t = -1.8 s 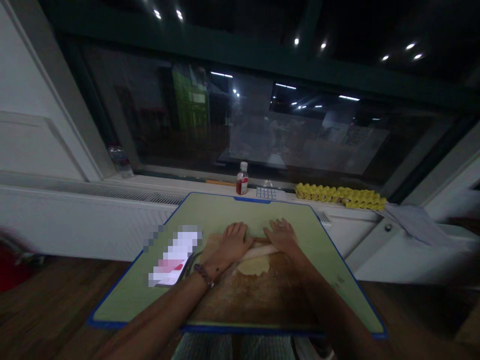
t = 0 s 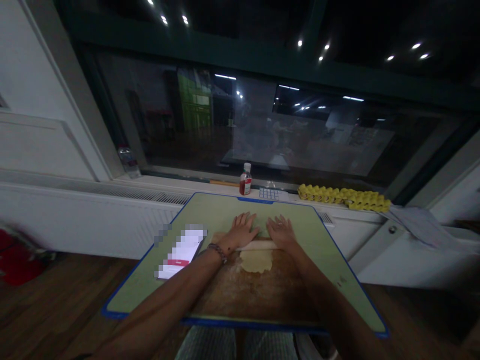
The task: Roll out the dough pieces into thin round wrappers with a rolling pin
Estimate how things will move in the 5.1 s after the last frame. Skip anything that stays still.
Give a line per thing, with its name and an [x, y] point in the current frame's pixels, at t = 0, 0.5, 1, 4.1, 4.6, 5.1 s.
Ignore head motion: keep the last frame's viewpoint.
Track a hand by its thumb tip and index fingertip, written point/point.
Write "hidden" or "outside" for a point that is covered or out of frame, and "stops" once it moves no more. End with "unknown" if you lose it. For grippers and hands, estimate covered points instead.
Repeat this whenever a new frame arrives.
wooden rolling pin: [259, 245] [265, 265] [261, 269] [288, 242] stops
flat round dough wrapper: [256, 260] [256, 260] [256, 260] [261, 272] [258, 274] [256, 275]
left hand: [258, 228]/[257, 216] [266, 255]/[272, 240] [246, 262]/[246, 239] [270, 288]/[278, 262] [273, 276]/[278, 269] [268, 275]/[275, 265]
right hand: [270, 228]/[268, 221] [272, 262]/[269, 245] [283, 275]/[280, 259] [285, 261]/[287, 243] [285, 262]/[280, 250] [286, 261]/[280, 250]

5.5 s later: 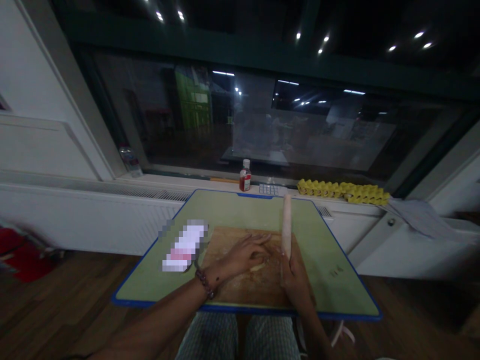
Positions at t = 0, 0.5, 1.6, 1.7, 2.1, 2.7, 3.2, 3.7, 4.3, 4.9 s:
wooden rolling pin: [287, 235] [260, 237] [262, 252] [260, 250] [257, 253] [255, 249] [255, 249] [255, 261] [255, 263] [252, 257]
flat round dough wrapper: [257, 265] [251, 253] stops
left hand: [266, 261]/[269, 258] [233, 225]/[232, 208] [243, 233]/[241, 224] [242, 231]/[240, 221] [240, 237]/[242, 225] [239, 232]/[242, 220] [239, 234]/[243, 224] [240, 254]/[246, 240] [239, 257]/[246, 242] [241, 249]/[244, 235]
right hand: [283, 253]/[279, 241] [274, 256]/[273, 245] [285, 220]/[277, 220] [284, 218]/[276, 218] [274, 227]/[269, 224] [269, 227]/[265, 222] [268, 232]/[264, 221] [273, 249]/[264, 235] [272, 251]/[266, 236] [268, 242]/[262, 229]

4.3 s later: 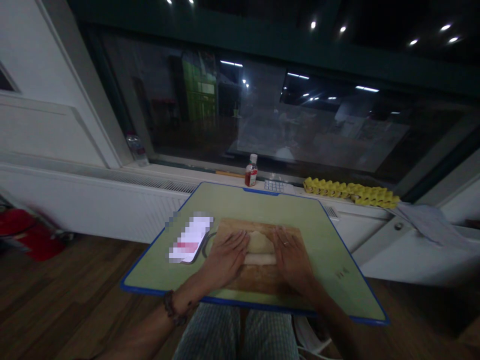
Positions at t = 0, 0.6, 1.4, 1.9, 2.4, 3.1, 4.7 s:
wooden rolling pin: [259, 259] [257, 253] [254, 249] [254, 256] [252, 252] [263, 272] [286, 225]
left hand: [245, 253]/[252, 238] [246, 245]/[249, 231] [245, 236]/[244, 223] [245, 244]/[246, 228] [244, 237]/[241, 221] [251, 268]/[255, 242] [262, 257]/[265, 238]
right hand: [277, 249]/[271, 233] [274, 239]/[268, 226] [270, 234]/[265, 221] [270, 237]/[265, 223] [269, 234]/[263, 222] [272, 274]/[269, 252] [286, 241]/[286, 230]

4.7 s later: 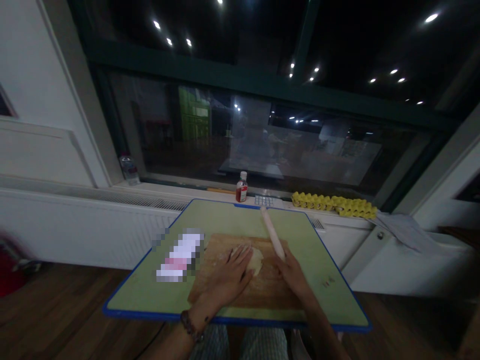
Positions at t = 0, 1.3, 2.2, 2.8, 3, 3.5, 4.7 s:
wooden rolling pin: [275, 238] [250, 236] [244, 259] [247, 266] [251, 265] [250, 264] [240, 285]
flat round dough wrapper: [251, 261] [248, 264] [245, 271] [243, 262] stops
left hand: [252, 271]/[255, 251] [246, 281]/[252, 268] [242, 279]/[249, 278] [242, 243]/[243, 238] [242, 243]/[243, 237] [245, 240]/[241, 228] [227, 261]/[239, 245]
right hand: [275, 253]/[275, 243] [265, 250]/[261, 244] [263, 274]/[256, 260] [264, 268]/[256, 262] [271, 254]/[265, 250] [274, 261]/[267, 251] [261, 288]/[257, 265]

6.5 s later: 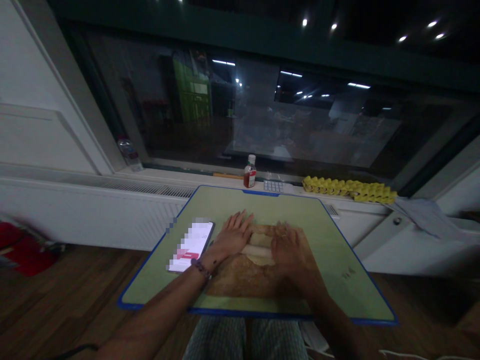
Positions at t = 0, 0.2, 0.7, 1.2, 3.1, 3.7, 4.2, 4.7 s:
wooden rolling pin: [259, 252] [259, 253] [257, 251] [257, 248] [307, 238] stops
flat round dough wrapper: [260, 253] [260, 253] [260, 253] [260, 253] [266, 255] [263, 256] [262, 251] [265, 244]
left hand: [250, 229]/[252, 216] [251, 230]/[252, 218] [249, 233]/[252, 220] [247, 231]/[250, 217] [276, 272]/[271, 245] [267, 267]/[271, 253] [252, 259]/[266, 255] [248, 249]/[260, 249]
right hand: [278, 243]/[272, 230] [276, 242]/[271, 229] [274, 240]/[267, 227] [269, 233]/[266, 223] [310, 248]/[299, 252] [309, 247]/[300, 251] [310, 247]/[302, 254] [309, 246]/[299, 250]

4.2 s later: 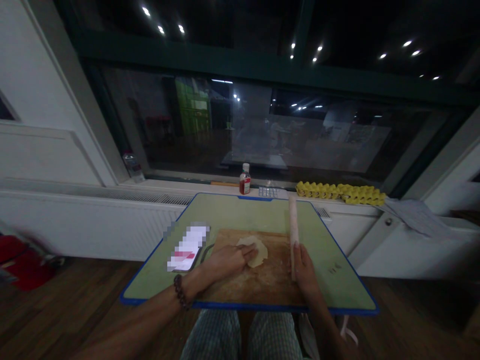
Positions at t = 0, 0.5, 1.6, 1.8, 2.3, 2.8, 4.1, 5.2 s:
wooden rolling pin: [294, 237] [294, 236] [283, 229] [264, 243] [264, 252] [262, 245] [266, 266] [264, 270]
left hand: [245, 259]/[258, 255] [241, 250]/[253, 250] [266, 281]/[279, 254] [267, 288]/[283, 275] [251, 235]/[250, 227] [251, 225]/[250, 221] [256, 259]/[260, 246] [258, 271]/[264, 249]
right hand: [296, 244]/[291, 253] [296, 243]/[288, 249] [285, 248]/[282, 241] [279, 254]/[275, 243] [278, 234]/[271, 234] [275, 227]/[271, 223] [285, 259]/[277, 245] [274, 275]/[268, 258]

